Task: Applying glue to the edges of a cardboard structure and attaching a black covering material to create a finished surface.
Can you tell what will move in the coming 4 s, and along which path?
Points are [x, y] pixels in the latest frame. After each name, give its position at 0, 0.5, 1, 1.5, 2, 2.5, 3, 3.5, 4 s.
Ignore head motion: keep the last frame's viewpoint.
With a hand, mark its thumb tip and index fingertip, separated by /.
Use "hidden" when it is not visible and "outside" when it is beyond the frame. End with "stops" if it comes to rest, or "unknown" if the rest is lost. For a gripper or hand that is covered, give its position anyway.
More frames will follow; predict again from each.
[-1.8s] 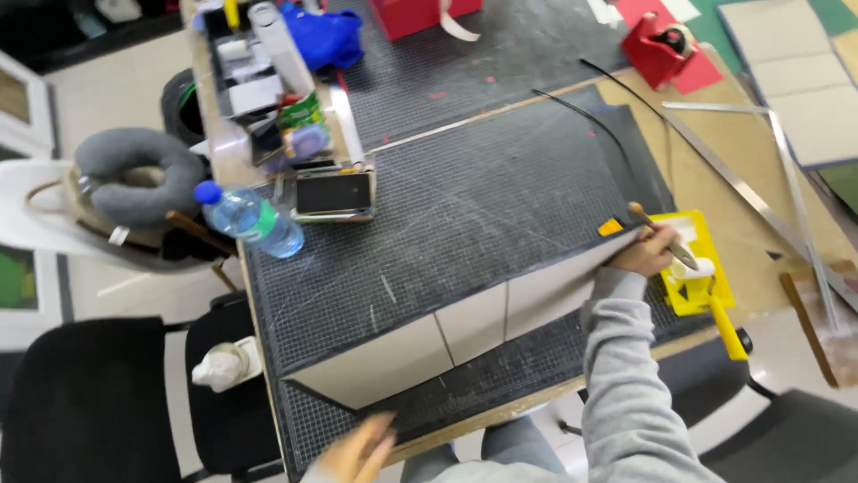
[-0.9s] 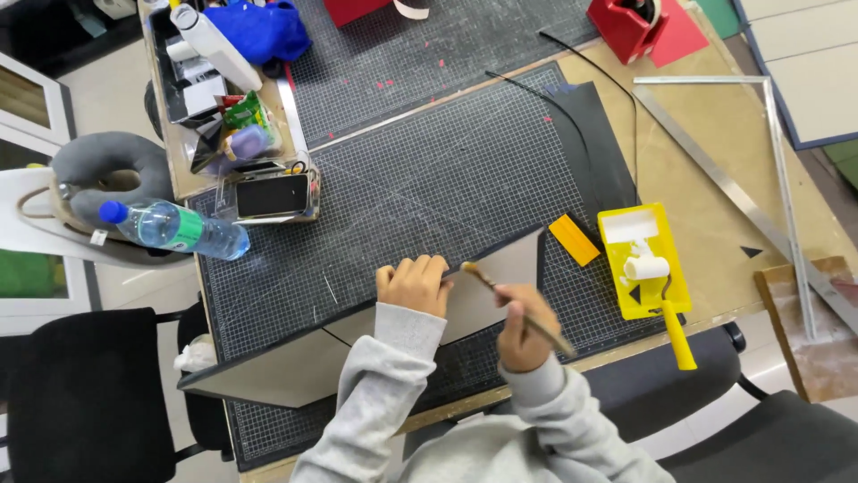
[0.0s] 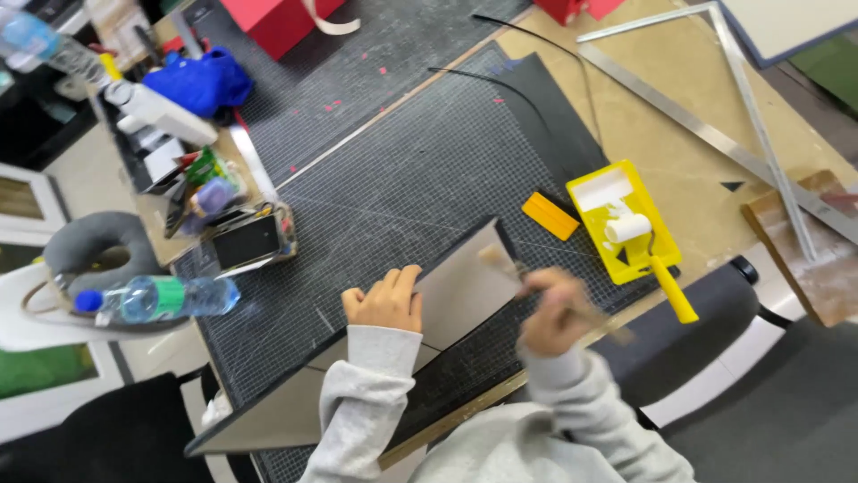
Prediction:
wooden-handled glue brush: [556, 295] [643, 199] [654, 210] [543, 265] [540, 268] [516, 285] [555, 261] [548, 259] [543, 250]
left hand: [420, 294]/[417, 274] [434, 287]/[423, 273] [434, 290]/[433, 264] [435, 287]/[437, 261] [435, 287]/[430, 264] [436, 286]/[424, 256] [433, 286]/[438, 259] stops
right hand: [553, 286]/[530, 298] [635, 193]/[638, 205] [644, 197]/[647, 216] [536, 254]/[520, 255] [521, 269]/[510, 272] [500, 281]/[489, 285] [545, 247]/[529, 251] [536, 247]/[521, 249] [527, 246]/[512, 247]

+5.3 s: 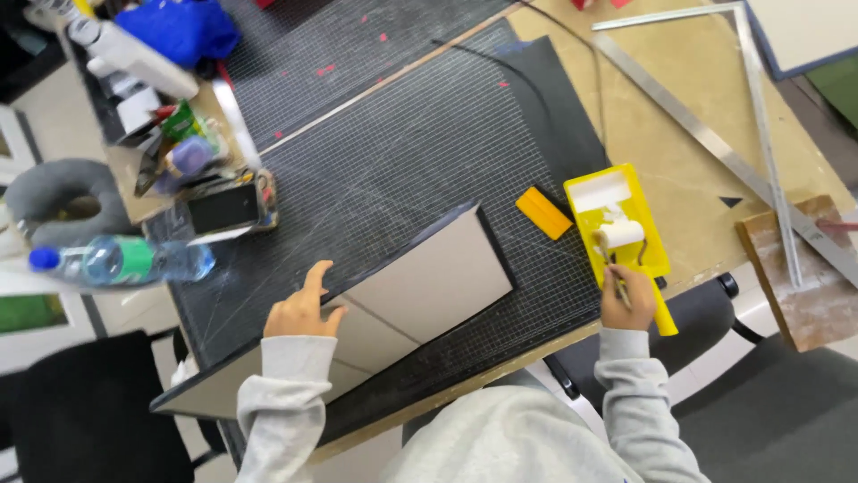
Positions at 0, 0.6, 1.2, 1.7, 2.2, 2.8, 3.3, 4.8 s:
three-panel cardboard cover with black backing: [359, 329] [326, 360] [333, 352] [438, 272] [362, 242] [358, 326] [341, 330] [285, 338]
left hand: [342, 310]/[329, 263] [279, 369]/[261, 330] [269, 396]/[239, 360] outside [396, 465]/[379, 383] [274, 390]/[279, 377] [244, 395]/[245, 385] [277, 339]/[277, 346]
right hand: [608, 265]/[613, 263] [597, 287]/[621, 286] [512, 228]/[521, 210] [633, 295]/[639, 295] [468, 446]/[490, 445] [327, 397]/[333, 372] [321, 368]/[307, 355] [296, 324]/[291, 324]

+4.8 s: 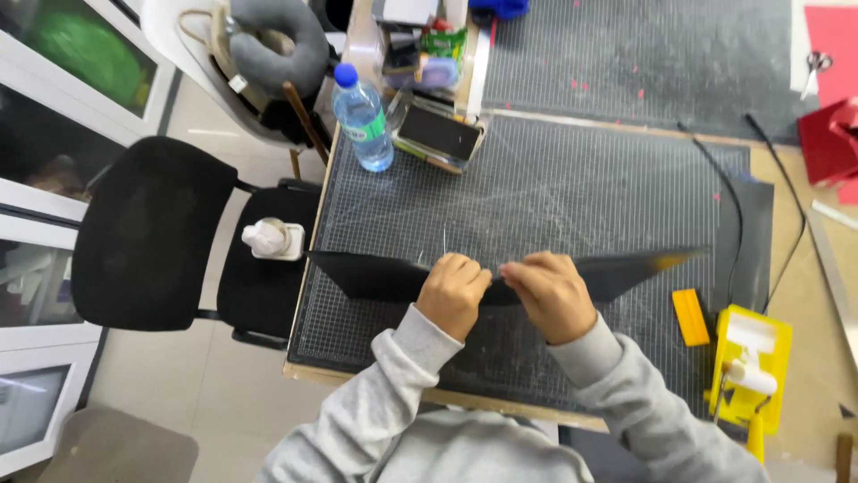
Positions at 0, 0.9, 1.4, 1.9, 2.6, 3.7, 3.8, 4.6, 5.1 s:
three-panel cardboard cover with black backing: [496, 279] [510, 301] [488, 298] [476, 298] [489, 288] [510, 286] [510, 288] [522, 302] [505, 312]
left hand: [489, 275]/[486, 281] [512, 288]/[509, 296] [523, 292]/[529, 293] [565, 283]/[551, 297] [597, 288]/[587, 293] [662, 295]/[645, 303] [669, 301]/[656, 305] [691, 321]/[676, 327] [507, 290]/[512, 291]
right hand: [511, 274]/[509, 272] [552, 294]/[547, 289] [584, 288]/[574, 290] [589, 283]/[581, 288] [620, 289]/[619, 297] [673, 302]/[672, 301] [678, 303]/[678, 306] [697, 325]/[689, 326] [708, 347]/[702, 344]

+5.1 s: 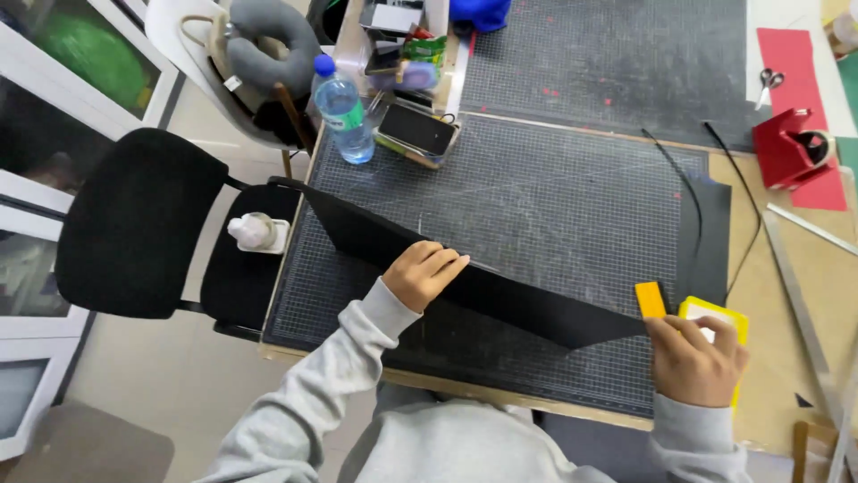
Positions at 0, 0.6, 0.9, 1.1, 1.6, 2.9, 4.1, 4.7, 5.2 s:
three-panel cardboard cover with black backing: [463, 284] [452, 285] [446, 280] [446, 276] [460, 283] [487, 284] [487, 277] [495, 295] [490, 298]
left hand: [460, 258]/[465, 260] [448, 266]/[445, 276] [436, 256]/[438, 259] [437, 255]/[432, 263] [422, 236]/[428, 239] [400, 225]/[406, 221] [367, 211]/[366, 213] [344, 207]/[344, 207] [336, 207]/[335, 205]
right hand: [653, 322]/[647, 319] [472, 275]/[465, 282] [474, 264]/[473, 270] [456, 257]/[450, 264] [468, 257]/[466, 261] [429, 236]/[428, 250] [394, 215]/[398, 231] [370, 217]/[373, 232] [360, 213]/[360, 224]

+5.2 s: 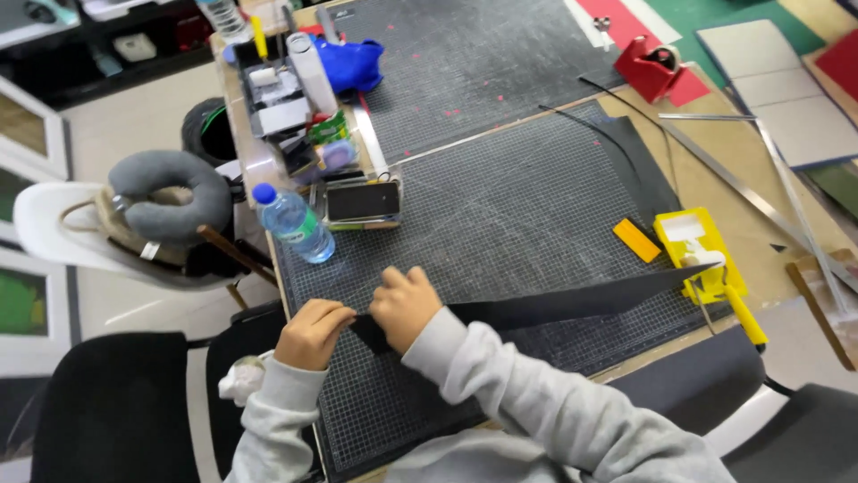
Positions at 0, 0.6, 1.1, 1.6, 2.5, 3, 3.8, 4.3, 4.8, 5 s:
three-panel cardboard cover with black backing: [523, 311] [524, 313] [494, 340] [471, 293] [457, 275] stops
orange plastic scraper: [637, 239] [637, 239] [637, 239] [637, 239] [618, 237] [600, 237] [594, 235] [588, 241] [570, 260] [579, 254]
left hand: [354, 314]/[353, 313] [352, 327]/[352, 327] [376, 378]/[384, 368] [392, 416]/[415, 393] [588, 261]/[558, 225] [582, 259]/[560, 230] [564, 284]/[540, 235] [556, 287]/[538, 238] [547, 301]/[532, 243] [546, 301]/[531, 243]
right hand: [377, 307]/[383, 316] [416, 328]/[405, 308] [612, 310]/[609, 311] [573, 284]/[554, 263] [602, 258]/[629, 240] [590, 248]/[608, 241] [582, 252]/[602, 235] [576, 261]/[595, 238] [564, 276]/[580, 253] [567, 275]/[585, 253]

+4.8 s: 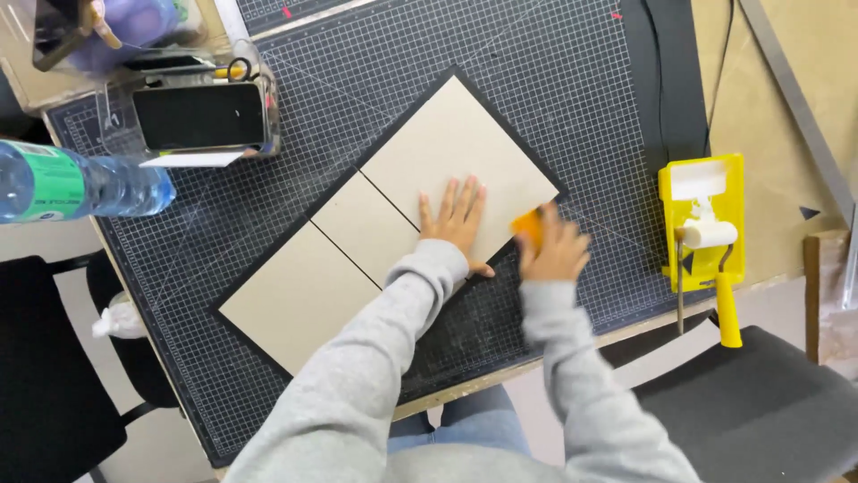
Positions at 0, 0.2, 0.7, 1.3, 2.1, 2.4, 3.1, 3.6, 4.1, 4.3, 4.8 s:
orange plastic scraper: [531, 228] [547, 219] [484, 265] [479, 284] [578, 186] [534, 225] [470, 282] [458, 301] [467, 298] [436, 321] [412, 336]
left hand: [490, 278]/[484, 190] [489, 275]/[483, 189] [473, 293]/[460, 210] [460, 287]/[461, 210] [457, 288]/[460, 210] [457, 288]/[460, 211] [432, 332]/[408, 261] [429, 327]/[410, 260] [412, 335]/[397, 264] [410, 339]/[391, 268] [409, 336]/[390, 268]
right hand: [522, 232]/[551, 203] [527, 231]/[557, 203] [486, 259]/[511, 228] [475, 286]/[498, 256] [560, 199]/[592, 166] [524, 232]/[551, 199] [469, 282]/[496, 248] [464, 295]/[487, 262] [466, 295]/[488, 265] [442, 316]/[459, 285] [421, 327]/[439, 300]

